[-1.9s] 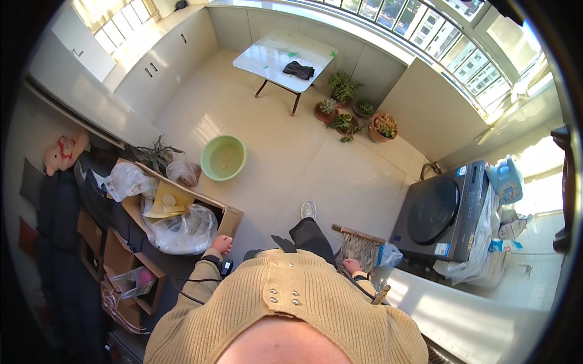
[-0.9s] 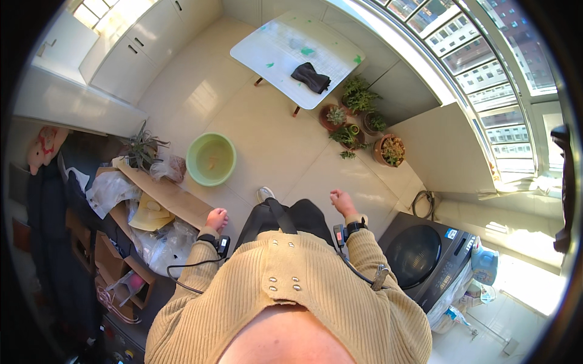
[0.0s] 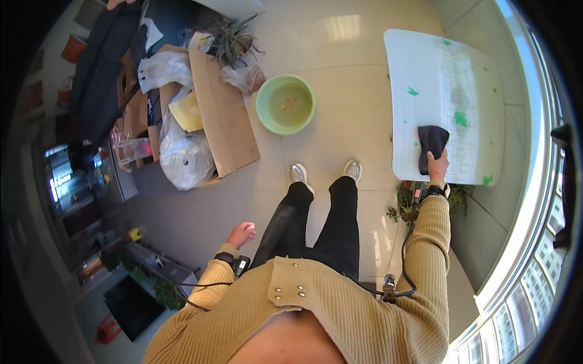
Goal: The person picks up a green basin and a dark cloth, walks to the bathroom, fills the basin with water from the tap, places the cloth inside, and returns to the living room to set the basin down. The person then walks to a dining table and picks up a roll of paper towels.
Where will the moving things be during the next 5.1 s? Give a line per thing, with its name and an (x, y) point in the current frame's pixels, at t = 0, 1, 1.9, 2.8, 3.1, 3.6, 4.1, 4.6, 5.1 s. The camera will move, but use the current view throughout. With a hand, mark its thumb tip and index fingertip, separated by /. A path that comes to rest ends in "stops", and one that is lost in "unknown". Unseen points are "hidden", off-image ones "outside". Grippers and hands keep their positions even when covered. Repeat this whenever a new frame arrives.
green plastic basin: (286, 105) (286, 105) (285, 106) (240, 205) (207, 243) (171, 266) (145, 253) (137, 252) (128, 250)
dark cloth: (433, 147) (289, 177) (280, 166) (248, 246) (225, 282) (188, 297) (164, 282) (146, 273) (137, 271)
left hand: (252, 226)/(254, 226) (290, 179)/(296, 179) (288, 175)/(292, 174) (250, 235)/(254, 226) (226, 270)/(227, 260) (199, 290)/(194, 285) (171, 283)/(167, 279) (145, 271)/(148, 266) (142, 271)/(142, 267)
right hand: (428, 152)/(445, 147) (305, 176)/(309, 164) (326, 128)/(328, 123) (313, 174)/(310, 161) (261, 200)/(258, 189) (192, 231)/(194, 226) (156, 240)/(159, 236) (148, 244)/(152, 241) (140, 239)/(143, 237)

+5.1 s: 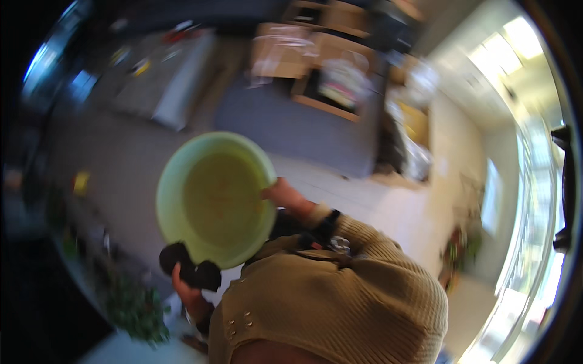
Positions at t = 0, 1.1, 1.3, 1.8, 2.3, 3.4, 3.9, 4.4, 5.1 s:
green plastic basin: (217, 199) (91, 172) (80, 167) (65, 152) (56, 139) (46, 123) (44, 119) (43, 114) (43, 112)
dark cloth: (189, 268) (85, 213) (76, 204) (59, 180) (49, 161) (40, 138) (39, 132) (38, 126) (38, 123)
left hand: (187, 270)/(181, 259) (80, 212)/(83, 208) (71, 202)/(74, 200) (56, 179)/(58, 178) (47, 160)/(49, 159) (39, 137)/(41, 137) (37, 132)/(39, 132) (37, 126)/(39, 126) (38, 123)/(39, 123)
right hand: (262, 194)/(264, 194) (112, 150)/(116, 148) (98, 146)/(102, 145) (79, 134)/(82, 133) (67, 125)/(69, 124) (54, 114)/(55, 113) (50, 110)/(52, 110) (49, 106)/(50, 106) (47, 105)/(48, 105)

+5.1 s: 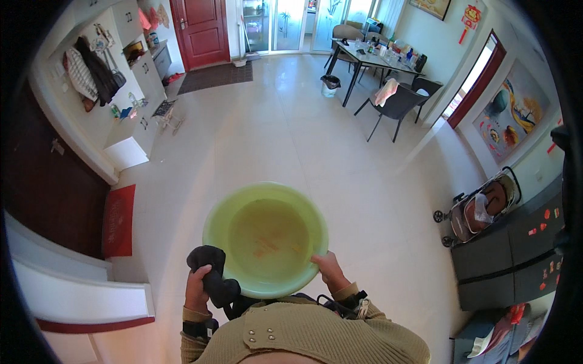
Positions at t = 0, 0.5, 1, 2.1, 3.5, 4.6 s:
green plastic basin: (266, 239) (247, 147) (232, 96) (204, 48) (159, 39) (145, 35)
dark cloth: (214, 276) (203, 163) (201, 108) (186, 55) (156, 48) (157, 43)
left hand: (209, 269)/(212, 260) (201, 154)/(205, 150) (199, 101)/(201, 103) (185, 53)/(186, 55) (154, 47)/(154, 49) (154, 43)/(156, 43)
right hand: (313, 258)/(311, 255) (288, 167)/(289, 168) (264, 106)/(264, 108) (222, 48)/(223, 50) (165, 32)/(164, 33) (148, 32)/(145, 29)

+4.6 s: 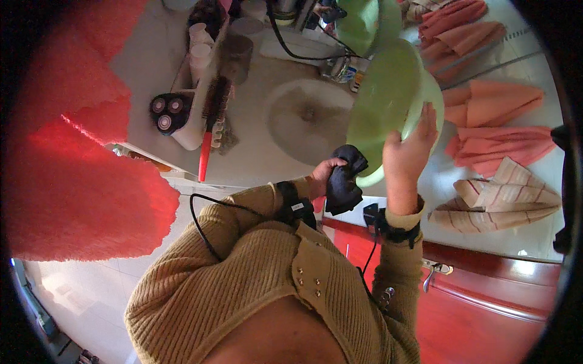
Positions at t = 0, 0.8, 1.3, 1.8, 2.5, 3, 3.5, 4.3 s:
green plastic basin: (395, 111) (391, 160) (379, 193) (372, 212) (343, 186) (317, 127) stops
dark cloth: (345, 178) (328, 203) (313, 211) (311, 221) (288, 200) (282, 160) (280, 163) (281, 169)
left hand: (346, 162)/(354, 172) (336, 192)/(343, 194) (320, 208)/(324, 200) (317, 224)/(324, 212) (290, 204)/(295, 191) (286, 153)/(285, 145) (284, 156)/(281, 148) (285, 163)/(279, 153)
right hand: (400, 130)/(424, 104) (406, 202)/(432, 186) (390, 239)/(405, 231) (385, 257)/(397, 248) (369, 231)/(379, 221) (354, 155)/(354, 148) (358, 112)/(361, 104) (338, 102)/(338, 87)

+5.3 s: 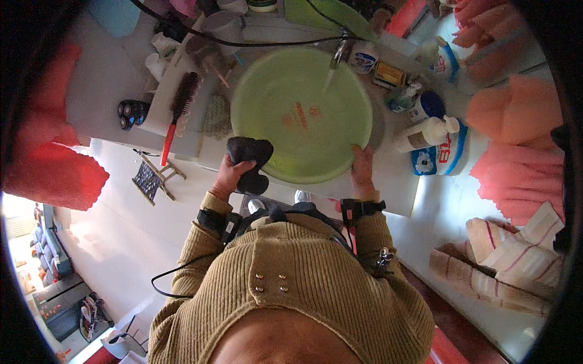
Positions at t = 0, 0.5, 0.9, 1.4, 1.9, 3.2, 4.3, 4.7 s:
green plastic basin: (302, 116) (316, 126) (331, 133) (351, 129) (357, 138) (324, 118) (320, 120) (319, 120)
dark cloth: (250, 164) (260, 167) (260, 159) (281, 159) (311, 183) (270, 148) (265, 159) (266, 160)
left hand: (253, 163)/(253, 146) (261, 163)/(263, 149) (257, 149)/(264, 142) (277, 151)/(287, 146) (309, 163)/(323, 169) (273, 140)/(275, 128) (266, 153)/(268, 139) (265, 153)/(265, 139)
right hand: (355, 147)/(357, 137) (371, 150)/(371, 143) (382, 153)/(387, 156) (393, 155)/(407, 152) (361, 91)/(380, 87) (367, 153)/(369, 149) (362, 153)/(365, 148) (363, 154)/(365, 146)

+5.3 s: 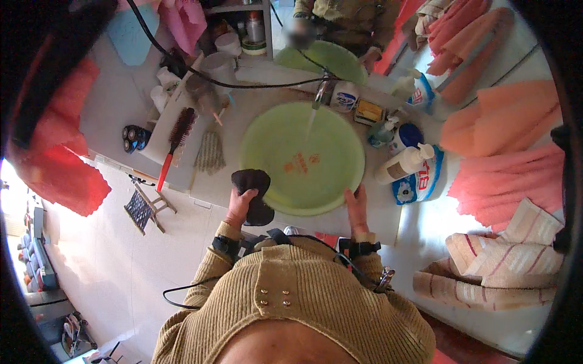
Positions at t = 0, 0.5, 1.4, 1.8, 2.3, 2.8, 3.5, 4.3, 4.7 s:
dark cloth: (254, 197) (255, 195) (250, 197) (250, 198) (250, 198) (253, 197) (255, 196) (286, 152) (308, 153)

